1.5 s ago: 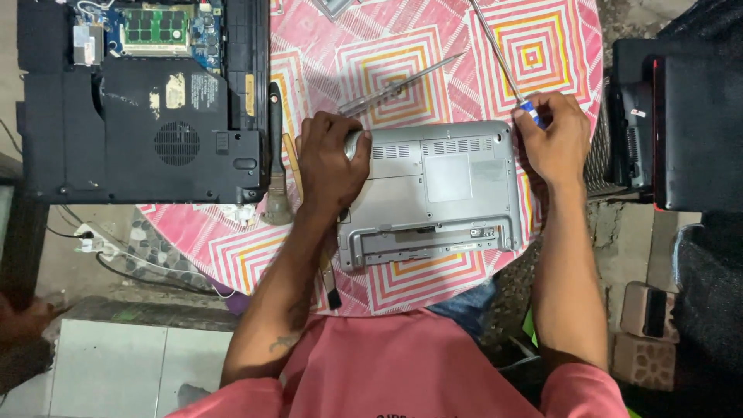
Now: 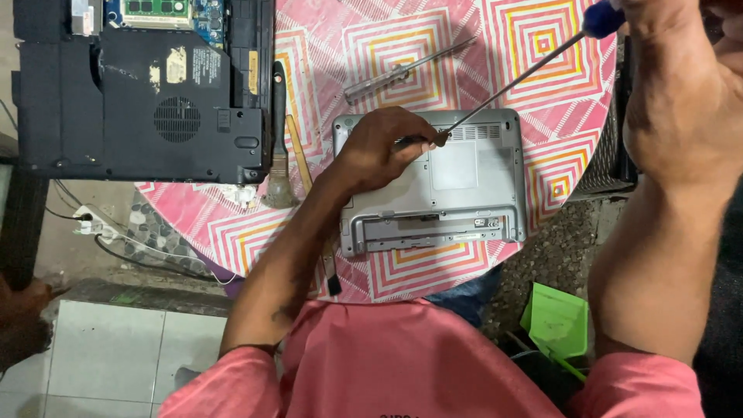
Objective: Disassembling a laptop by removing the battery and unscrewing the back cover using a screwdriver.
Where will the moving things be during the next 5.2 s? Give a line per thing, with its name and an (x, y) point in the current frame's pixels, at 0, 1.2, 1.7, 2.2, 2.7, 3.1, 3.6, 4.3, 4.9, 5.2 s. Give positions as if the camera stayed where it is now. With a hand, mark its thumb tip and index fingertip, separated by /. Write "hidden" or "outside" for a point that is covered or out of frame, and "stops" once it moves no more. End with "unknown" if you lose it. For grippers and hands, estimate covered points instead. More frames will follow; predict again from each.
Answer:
long screwdriver with blue and white handle: hidden (551, 52) (554, 57) (557, 63) (542, 68) (546, 69) (569, 80) (544, 80) (542, 83) (587, 91)
left hand: (430, 146)/(439, 139) (434, 144)/(438, 138) (433, 146)/(435, 134) (488, 118)/(489, 111) (481, 128)/(480, 117) (482, 126)/(460, 129) (483, 136)/(484, 118) (483, 132)/(461, 130) (469, 141)/(467, 130) (472, 137)/(484, 111)

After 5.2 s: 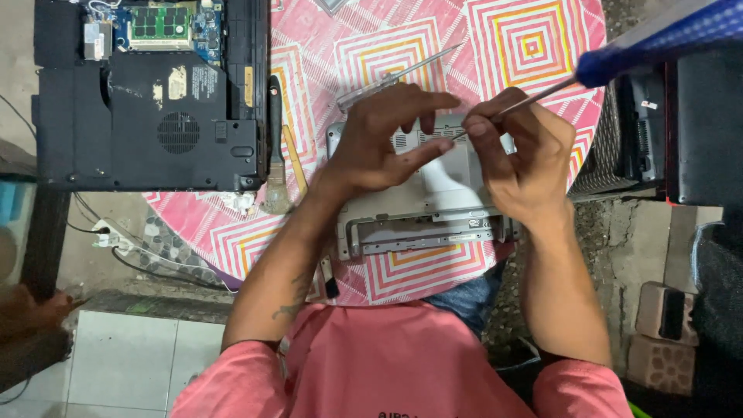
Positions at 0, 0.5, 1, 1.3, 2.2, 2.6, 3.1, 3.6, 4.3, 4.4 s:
long screwdriver with blue and white handle: (557, 88) (566, 83) (564, 81) (571, 88) (558, 101) (557, 91) (541, 66) (527, 70) (522, 68) (520, 68)
left hand: (452, 138)/(461, 113) (401, 161)/(405, 147) (400, 162)/(402, 149) (400, 161)/(403, 147) (399, 160)/(402, 147) (399, 160)/(407, 151) (399, 153)/(412, 151) (414, 147)/(419, 150) stops
right hand: (465, 114)/(465, 130) (488, 108)/(482, 123) (492, 105)/(479, 124) (491, 109)/(480, 125) (492, 116)/(473, 134) (482, 114)/(471, 127) (467, 109)/(462, 116) (452, 109)/(460, 119) (447, 107)/(464, 124) (445, 108)/(464, 125)

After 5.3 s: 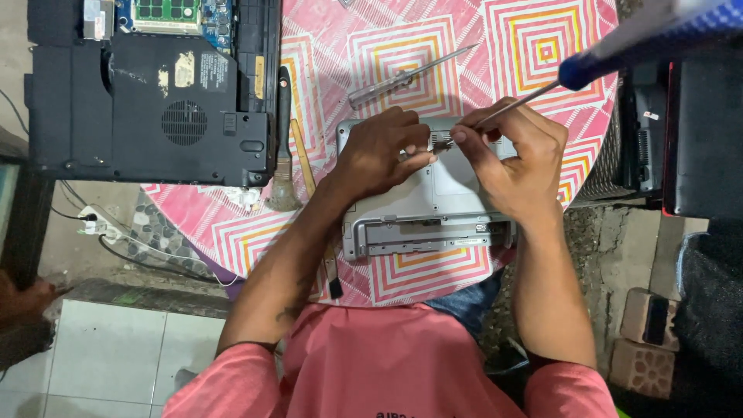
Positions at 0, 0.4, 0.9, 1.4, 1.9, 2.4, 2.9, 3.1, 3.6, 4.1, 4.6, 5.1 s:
long screwdriver with blue and white handle: (541, 92) (583, 83) (576, 89) (575, 84) (569, 84) (567, 82) (567, 79) (566, 84) (559, 98) (555, 102) (568, 87) (593, 99)
left hand: (437, 157)/(430, 147) (410, 151)/(425, 144) (414, 163)/(421, 150) (416, 154)/(424, 151) (418, 151)/(421, 153) (418, 151)/(423, 152) (418, 153)/(423, 152) (420, 150)/(425, 152) (427, 154)/(431, 148) (433, 161)/(432, 145) (412, 140)/(421, 139) (412, 160)/(418, 153)
right hand: (452, 125)/(463, 131) (488, 115)/(480, 125) (486, 118)/(480, 136) (485, 115)/(480, 133) (480, 115)/(478, 131) (478, 114)/(476, 129) (474, 113)/(479, 130) (473, 115)/(479, 133) (458, 126)/(461, 131) (455, 130)/(457, 135) (469, 127)/(463, 136) (495, 134)/(487, 151)

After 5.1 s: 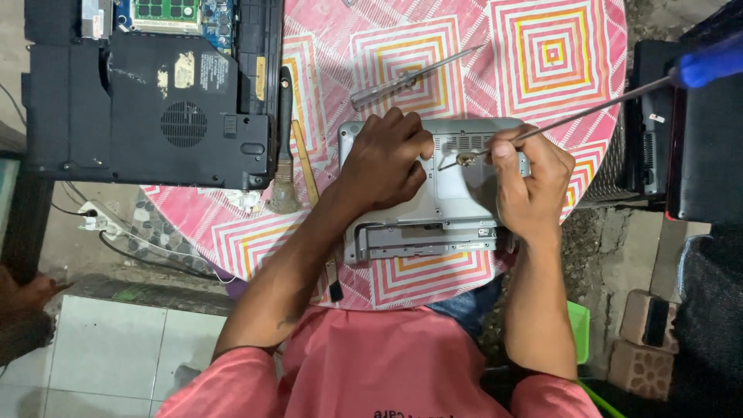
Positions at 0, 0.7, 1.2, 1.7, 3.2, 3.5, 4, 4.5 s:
long screwdriver with blue and white handle: (604, 106) (625, 123) (621, 125) (628, 129) (630, 126) (644, 125) (679, 139) (609, 79)
small gray laptop memory cover: hidden hidden (418, 156) (415, 162) (408, 133) (463, 37) outside (471, 2)
left hand: (416, 163)/(422, 156) (427, 149)/(422, 151) (407, 143)/(413, 130) (417, 149)/(416, 138) (396, 136)/(387, 138) (455, 14)/(455, 27) (501, 37)/(514, 29) (495, 142)/(513, 120)
right hand: (501, 140)/(493, 156) (557, 161)/(532, 171) (544, 157)/(527, 167) (542, 156)/(526, 167) (555, 157)/(534, 164) (557, 161)/(538, 169) (573, 162)/(551, 166) (535, 105)/(530, 125)

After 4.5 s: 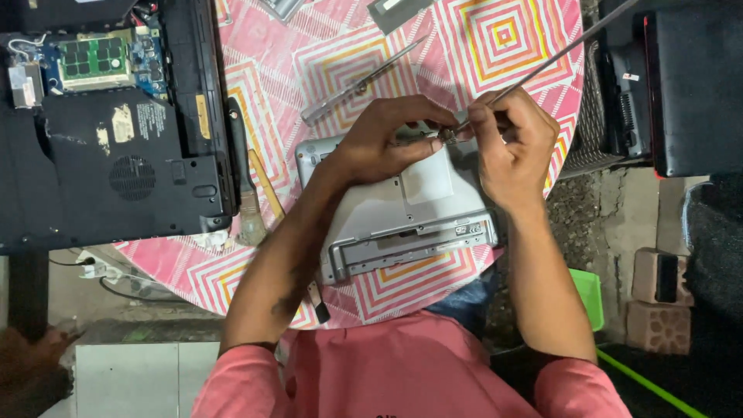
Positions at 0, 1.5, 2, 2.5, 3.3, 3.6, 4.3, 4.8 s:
long screwdriver with blue and white handle: (546, 65) (546, 49) (539, 41) (532, 34) (512, 46) (548, 53) (541, 53) (553, 32)
left hand: (446, 144)/(460, 120) (433, 130)/(446, 108) (432, 127)/(445, 110) (456, 110)/(453, 108) (467, 118)/(448, 99) (455, 108)/(452, 108) (457, 120)/(450, 114) (402, 128)/(417, 115)
right hand: (477, 102)/(477, 123) outside/(667, 16) unknown

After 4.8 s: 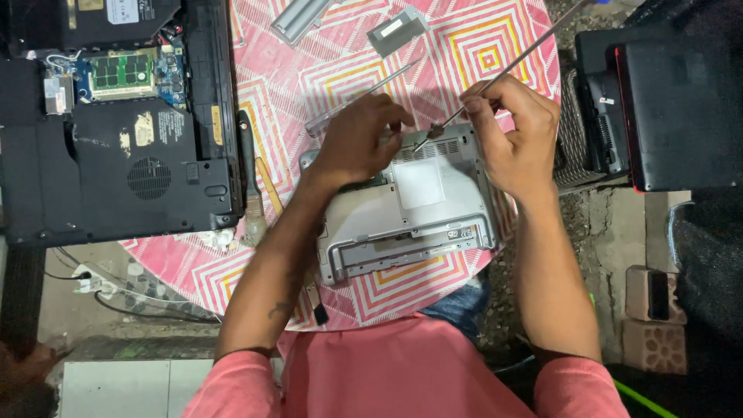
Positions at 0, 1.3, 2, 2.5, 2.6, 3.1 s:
long screwdriver with blue and white handle: (528, 51) (597, 74) (669, 164) (660, 171) (657, 165) (661, 180)
left hand: (400, 137)/(413, 126) (412, 149)/(415, 137) (411, 154)/(412, 144) (411, 153)/(412, 143) (412, 153)/(411, 144) (454, 162)/(458, 149)
right hand: (475, 98)/(470, 109) (513, 110)/(505, 124) (576, 181)/(569, 190) (564, 184)/(562, 196) (565, 179)/(566, 193) (555, 190)/(570, 203)

